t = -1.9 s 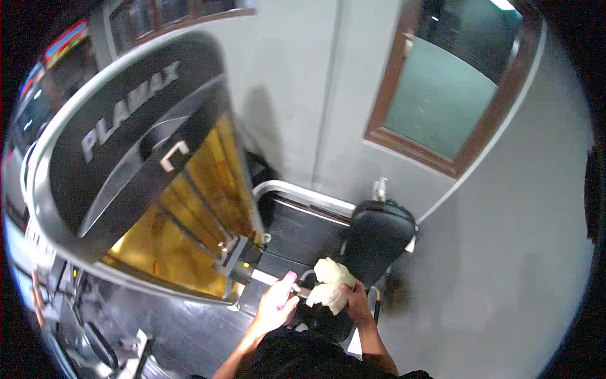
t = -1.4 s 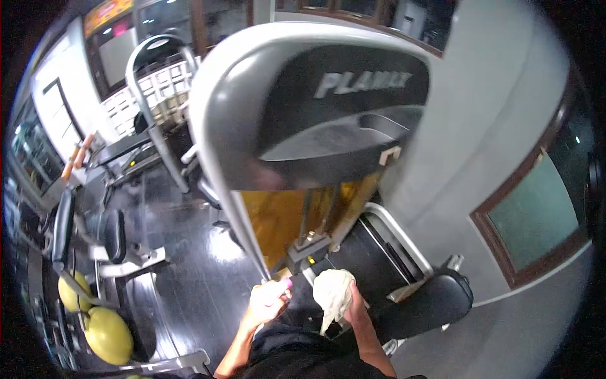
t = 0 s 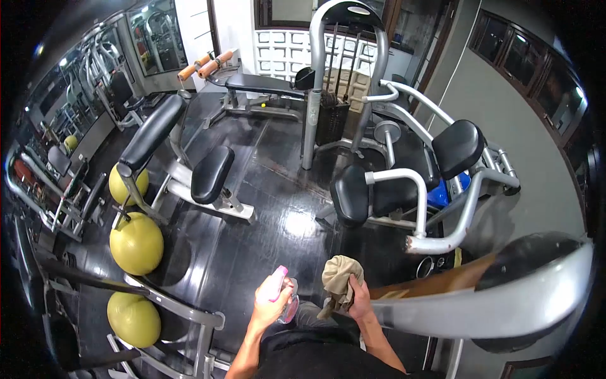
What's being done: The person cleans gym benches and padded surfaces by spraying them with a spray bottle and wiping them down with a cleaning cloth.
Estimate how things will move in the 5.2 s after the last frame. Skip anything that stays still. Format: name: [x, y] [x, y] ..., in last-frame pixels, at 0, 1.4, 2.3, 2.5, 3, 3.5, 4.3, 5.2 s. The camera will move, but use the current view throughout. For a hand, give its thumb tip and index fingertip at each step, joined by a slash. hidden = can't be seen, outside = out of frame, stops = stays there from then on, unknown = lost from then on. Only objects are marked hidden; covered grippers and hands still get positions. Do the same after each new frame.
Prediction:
pink and white spray bottle: [280, 289] [232, 110] [248, 65] [246, 58] [227, 54] [222, 65] [221, 76] [217, 75]
beige cleaning cloth: [340, 280] [270, 111] [262, 74] [259, 68] [243, 61] [252, 61] [241, 72] [232, 85]
left hand: [290, 288]/[289, 281] [240, 110]/[239, 107] [254, 64]/[254, 63] [251, 57]/[251, 56] [231, 53]/[232, 52] [225, 65]/[225, 65] [223, 75]/[221, 77] [219, 74]/[219, 75]
right hand: [351, 274]/[343, 268] [275, 106]/[273, 108] [266, 72]/[259, 75] [263, 67]/[257, 69] [247, 58]/[244, 61] [255, 58]/[254, 61] [243, 69]/[244, 73] [233, 85]/[231, 85]

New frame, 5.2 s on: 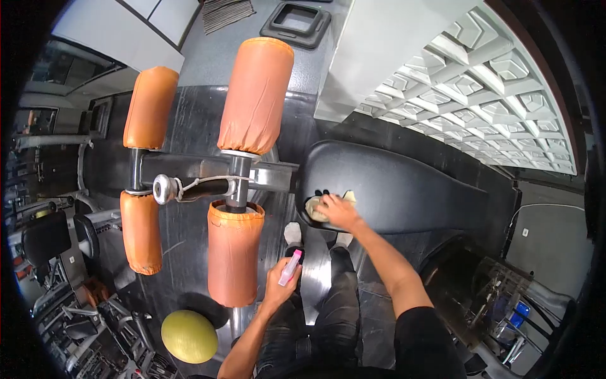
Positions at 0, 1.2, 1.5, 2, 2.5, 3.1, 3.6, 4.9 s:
pink and white spray bottle: [290, 269] [282, 271] [284, 271] [284, 269] [300, 259] [316, 254] [303, 266] [288, 272]
beige cleaning cloth: [322, 207] [315, 148] [313, 189] [309, 167] [325, 137] [316, 181] [319, 178] [327, 162]
left hand: [300, 266]/[295, 261] [294, 268]/[290, 263] [294, 268]/[290, 263] [295, 265]/[291, 261] [312, 256]/[307, 252] [328, 250]/[324, 246] [314, 262]/[311, 258] [300, 269]/[296, 264]
right hand: [328, 213]/[317, 209] [321, 152]/[316, 143] [292, 208]/[289, 203] [294, 174]/[294, 171] [324, 137]/[326, 135] [324, 183]/[315, 180] [327, 181]/[314, 174] [332, 174]/[325, 159]

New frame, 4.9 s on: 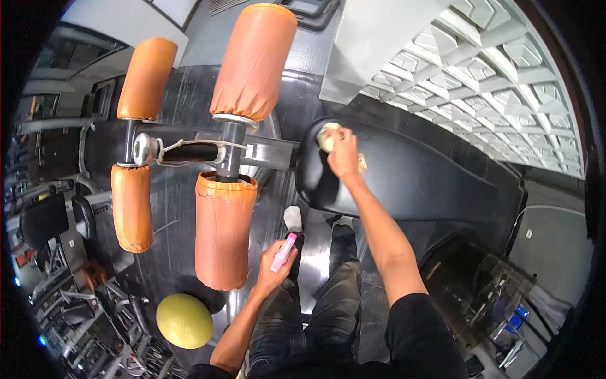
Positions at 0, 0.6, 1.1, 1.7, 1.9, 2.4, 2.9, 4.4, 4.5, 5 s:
pink and white spray bottle: [283, 254] [278, 257] [283, 254] [296, 251] [303, 247] [323, 236] [312, 214] [310, 197] [311, 191] [327, 178]
beige cleaning cloth: [330, 138] [326, 177] [314, 198] [335, 210] [381, 223] [376, 216] [339, 191] [369, 175] [372, 169] [374, 225]
left hand: [296, 251]/[292, 246] [292, 255]/[289, 250] [296, 252]/[294, 249] [310, 251]/[307, 248] [316, 248]/[313, 246] [334, 239]/[332, 237] [325, 219]/[323, 216] [323, 203]/[322, 200] [323, 198]/[322, 195] [338, 182]/[332, 182]
right hand: [336, 151]/[328, 135] [334, 189]/[325, 174] [317, 208]/[310, 198] [335, 226]/[339, 212] [369, 229]/[385, 224] [370, 225]/[378, 218] [337, 204]/[340, 190] [366, 183]/[372, 172] [366, 179]/[374, 168] [373, 231]/[385, 222]

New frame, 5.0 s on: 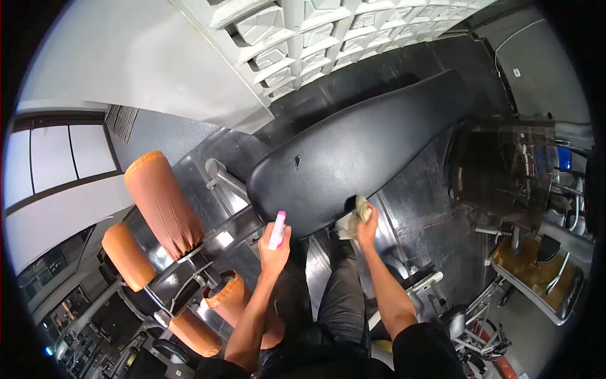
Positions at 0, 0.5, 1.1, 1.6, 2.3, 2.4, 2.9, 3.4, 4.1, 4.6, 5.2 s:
pink and white spray bottle: [277, 231] [291, 226] [266, 239] [267, 241] [270, 237] [273, 234] [295, 225] [295, 230] [304, 230] [315, 227] [322, 219]
beige cleaning cloth: [358, 214] [354, 181] [294, 153] [279, 157] [311, 125] [294, 134] [309, 156] [331, 140] [311, 183] [335, 189] [386, 172]
left hand: [287, 227]/[284, 229] [303, 222]/[298, 220] [280, 232]/[278, 231] [281, 235]/[279, 234] [283, 230]/[280, 228] [287, 227]/[284, 225] [309, 219]/[306, 217] [309, 224]/[307, 222] [318, 224]/[316, 223] [330, 221]/[328, 220] [337, 216]/[336, 215]
right hand: [361, 219]/[366, 204] [355, 188]/[361, 172] [301, 164]/[293, 152] [291, 167]/[277, 152] [310, 126]/[311, 123] [302, 142]/[293, 134] [326, 171]/[304, 156] [341, 156]/[331, 132] [321, 194]/[304, 183] [350, 202]/[332, 185] [386, 188]/[387, 165]

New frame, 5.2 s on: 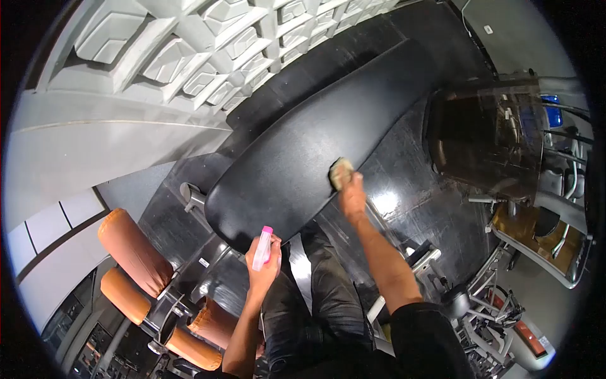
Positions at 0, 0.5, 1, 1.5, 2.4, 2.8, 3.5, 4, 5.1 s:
pink and white spray bottle: [262, 248] [272, 246] [273, 239] [272, 226] [292, 201] [306, 209] [265, 227] [260, 226] [243, 225]
beige cleaning cloth: [341, 173] [331, 191] [354, 175] [354, 182] [370, 226] [379, 174] [304, 128] [282, 133] [261, 127]
left hand: [277, 242]/[276, 241] [287, 241]/[286, 242] [285, 234]/[284, 233] [285, 221]/[283, 220] [302, 198]/[296, 198] [317, 206]/[311, 205] [276, 220]/[273, 219] [270, 220]/[267, 219] [253, 217]/[251, 215]
right hand: [345, 190]/[340, 166] [336, 212]/[331, 186] [354, 183]/[357, 176] [356, 183]/[358, 172] [372, 226]/[372, 216] [378, 176]/[381, 164] [317, 148]/[301, 129] [301, 142]/[279, 137] [266, 134]/[256, 134]

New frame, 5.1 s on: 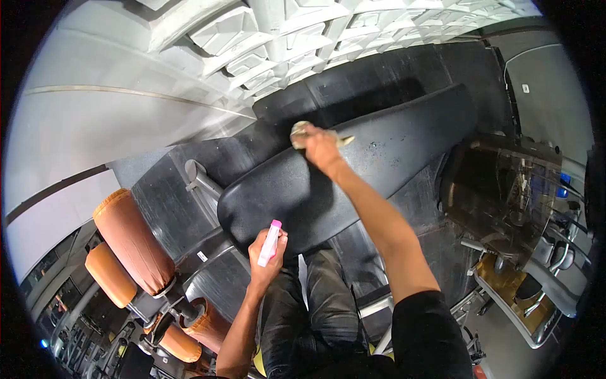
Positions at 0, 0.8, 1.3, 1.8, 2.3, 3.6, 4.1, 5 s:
pink and white spray bottle: [270, 244] [285, 251] [284, 258] [291, 265] [288, 266] [370, 228] [370, 230] [364, 215]
beige cleaning cloth: [303, 135] [359, 176] [350, 197] [326, 219] [366, 204] [406, 162] [404, 149] [389, 130]
left hand: [283, 237]/[280, 234] [301, 246]/[300, 245] [301, 253]/[299, 252] [304, 260]/[302, 260] [301, 264]/[300, 264] [378, 227]/[374, 220] [381, 228]/[377, 223] [376, 209]/[373, 205]
right hand: [307, 145]/[296, 141] [356, 201]/[355, 180] [350, 218]/[345, 200] [337, 234]/[322, 224] [352, 213]/[367, 204] [402, 179]/[396, 170] [402, 160]/[403, 150] [386, 138]/[389, 125]

